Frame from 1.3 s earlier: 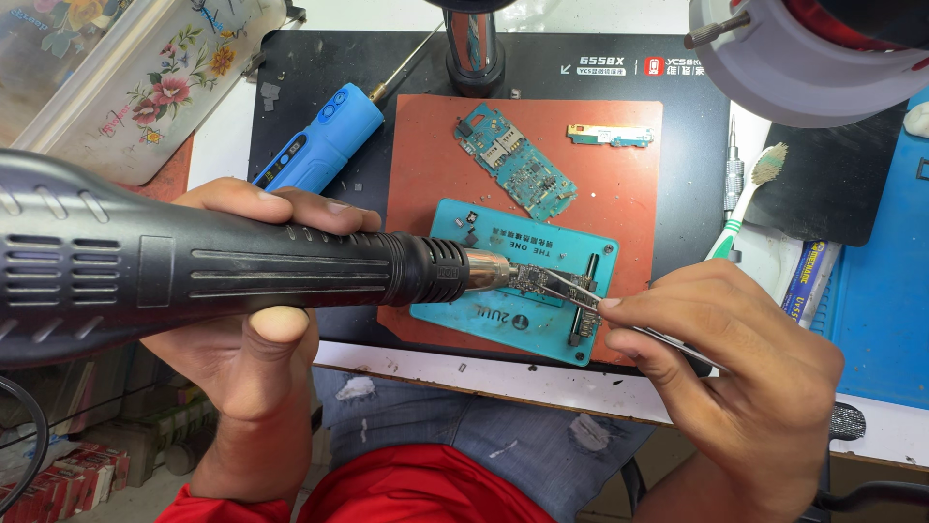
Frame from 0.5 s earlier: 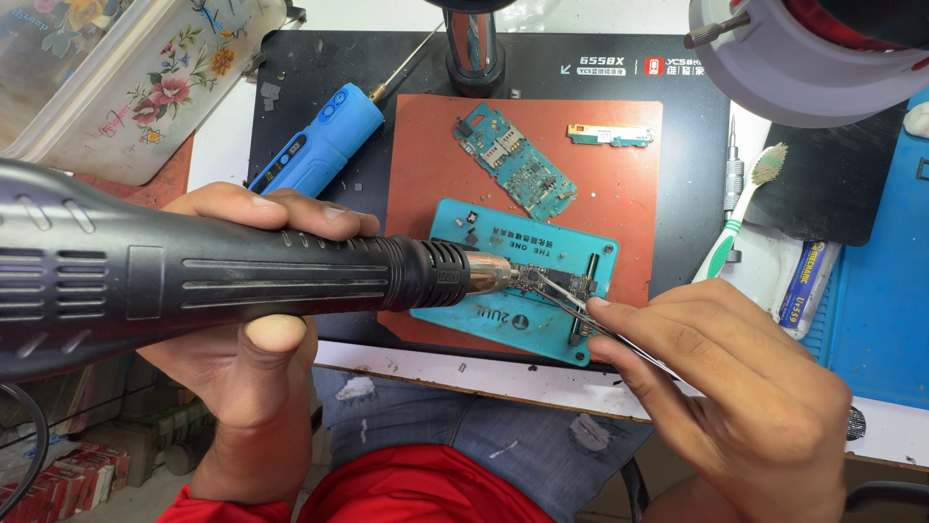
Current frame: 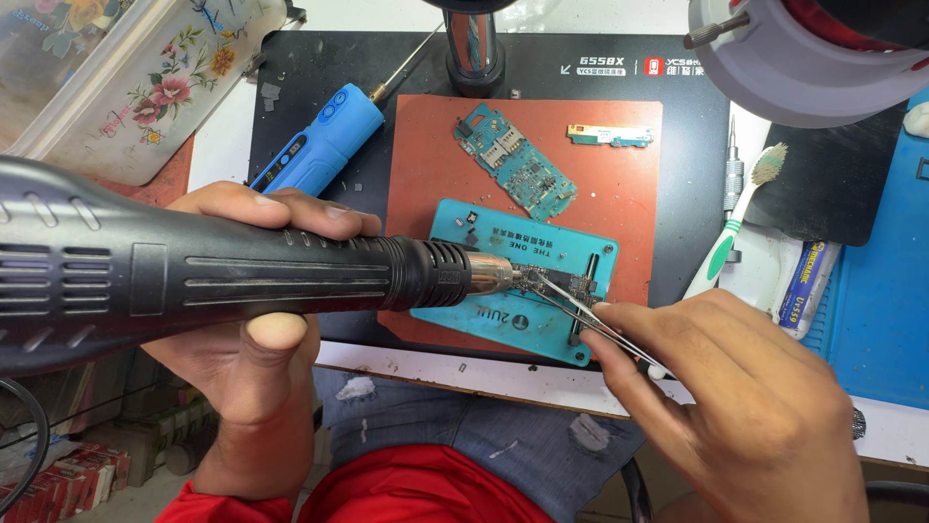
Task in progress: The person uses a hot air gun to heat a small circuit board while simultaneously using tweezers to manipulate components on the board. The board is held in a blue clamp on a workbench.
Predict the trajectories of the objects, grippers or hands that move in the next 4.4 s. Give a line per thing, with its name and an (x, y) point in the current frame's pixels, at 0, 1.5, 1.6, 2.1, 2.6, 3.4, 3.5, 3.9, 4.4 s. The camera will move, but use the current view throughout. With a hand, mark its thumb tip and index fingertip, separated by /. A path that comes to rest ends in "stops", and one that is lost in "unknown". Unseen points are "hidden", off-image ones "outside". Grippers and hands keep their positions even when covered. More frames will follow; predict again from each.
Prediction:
black hot air gun: (212, 272) (199, 263) (201, 264) (224, 265) (245, 261) (237, 264) (236, 264) (230, 265) (224, 268)
metal tweezers: (604, 325) (598, 313) (598, 313) (598, 313) (598, 311) (604, 300) (601, 306) (593, 319) (595, 325)
left hand: (289, 312)/(262, 219) (272, 306)/(236, 212) (275, 306)/(242, 213) (295, 307)/(265, 214) (309, 302)/(286, 210) (302, 306)/(276, 215) (302, 306)/(276, 215) (301, 307)/(271, 210) (299, 313)/(269, 218)
right hand: (601, 345)/(614, 306) (594, 331)/(589, 296) (590, 329)/(589, 299) (592, 327)/(592, 295) (592, 325)/(591, 297) (601, 310)/(602, 281) (597, 320)/(598, 287) (588, 329)/(588, 301) (589, 334)/(588, 303)

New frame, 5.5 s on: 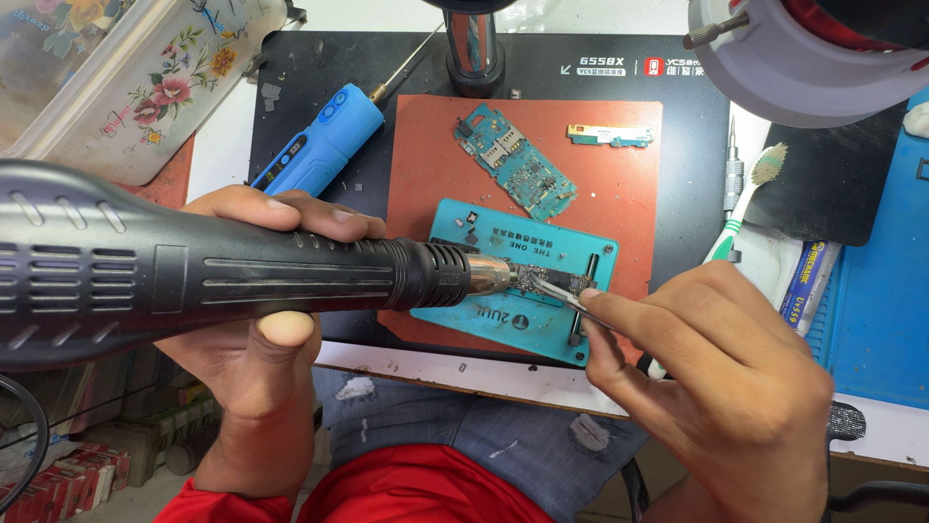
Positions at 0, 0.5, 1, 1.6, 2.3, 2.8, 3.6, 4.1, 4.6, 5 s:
black hot air gun: (229, 272) (231, 271) (227, 272) (223, 269) (207, 269) (205, 270) (215, 267) (222, 269) (209, 268) (210, 267)
metal tweezers: (598, 312) (597, 322) (598, 317) (601, 323) (606, 295) (601, 305) (607, 317) (605, 325) (620, 304) (598, 327)
left hand: (300, 312)/(280, 217) (304, 312)/(283, 216) (300, 317)/(282, 218) (300, 311)/(280, 213) (279, 309)/(258, 218) (280, 309)/(263, 218) (293, 310)/(265, 213) (303, 310)/(275, 213) (295, 308)/(266, 215) (292, 311)/(264, 217)
right hand: (595, 321)/(599, 293) (592, 334)/(594, 303) (589, 324)/(593, 297) (595, 339)/(601, 301) (597, 308)/(607, 267) (594, 314)/(598, 277) (598, 330)/(605, 287) (600, 339)/(605, 304) (612, 309)/(628, 277) (591, 338)/(604, 303)

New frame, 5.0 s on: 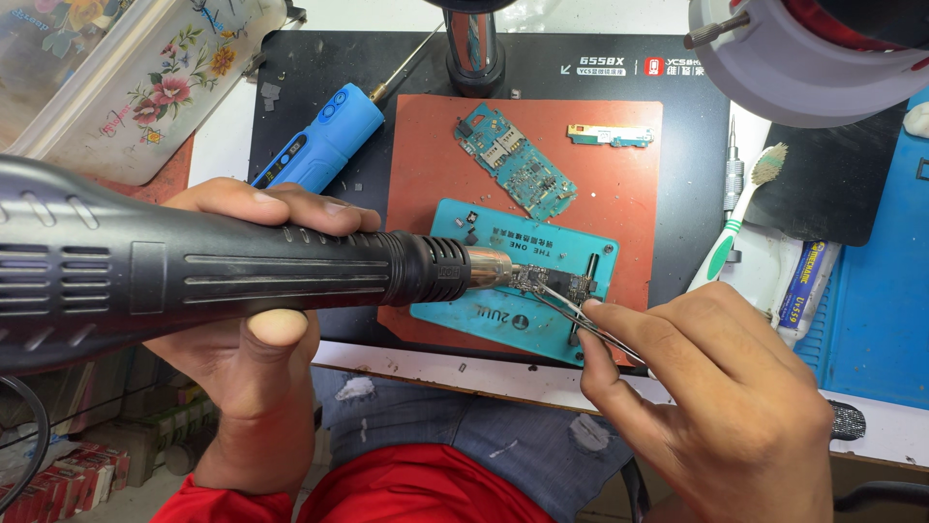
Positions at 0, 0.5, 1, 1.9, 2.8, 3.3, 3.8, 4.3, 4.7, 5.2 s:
black hot air gun: (211, 269) (208, 274) (220, 268) (217, 274) (221, 272) (237, 272) (234, 269) (221, 270) stops
metal tweezers: (599, 328) (596, 332) (607, 313) (601, 319) (601, 318) (602, 312) (611, 312) (617, 300) stops
left hand: (293, 312)/(265, 218) (288, 315)/(265, 225) (297, 313)/(272, 218) (299, 319)/(274, 218) (303, 314)/(277, 218) (312, 317)/(289, 217) (310, 313)/(286, 214) (301, 311)/(274, 211) (295, 308)/(267, 212) (305, 310)/(279, 216)
right hand: (592, 339)/(605, 304) (587, 340)/(600, 309) (598, 321)/(611, 281) (591, 323)/(605, 295) (594, 328)/(603, 293) (599, 318)/(610, 294) (603, 325)/(616, 282) (605, 308)/(615, 275) (605, 315)/(611, 282) (609, 316)/(616, 273)

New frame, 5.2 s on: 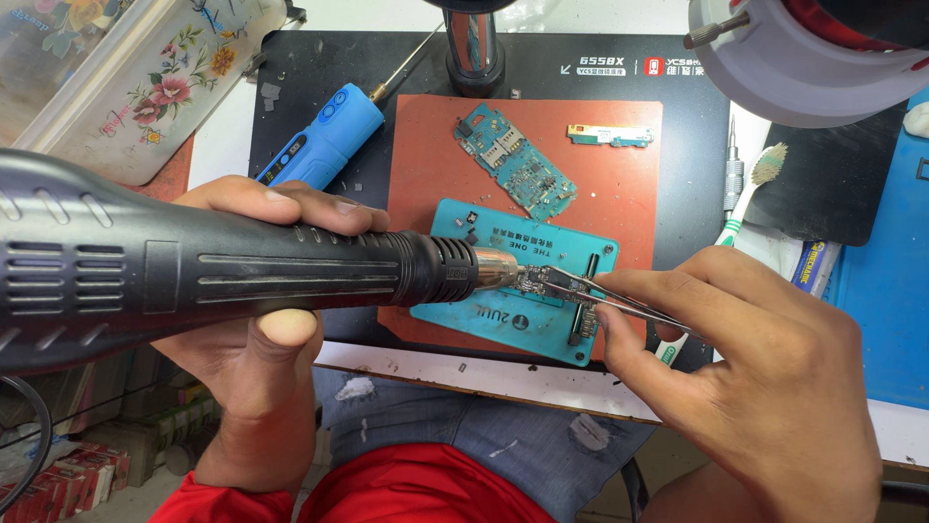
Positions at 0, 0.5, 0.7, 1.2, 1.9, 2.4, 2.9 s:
black hot air gun: (222, 269) (214, 277) (232, 289) (260, 312) (269, 323) (243, 334) (262, 320)
metal tweezers: (623, 302) (610, 304) (610, 305) (608, 304) (616, 301) (653, 321) (618, 331)
left hand: (304, 311)/(278, 216) (294, 316)/(274, 217) (305, 337)/(290, 230) (334, 371)/(315, 238) (344, 387)/(328, 248) (328, 390)/(297, 246) (331, 387)/(322, 246)
right hand: (609, 316)/(616, 274) (603, 319)/(609, 274) (603, 320)/(610, 274) (602, 319)/(611, 274) (607, 310)/(620, 271) (654, 352)/(676, 301) (607, 345)/(627, 292)

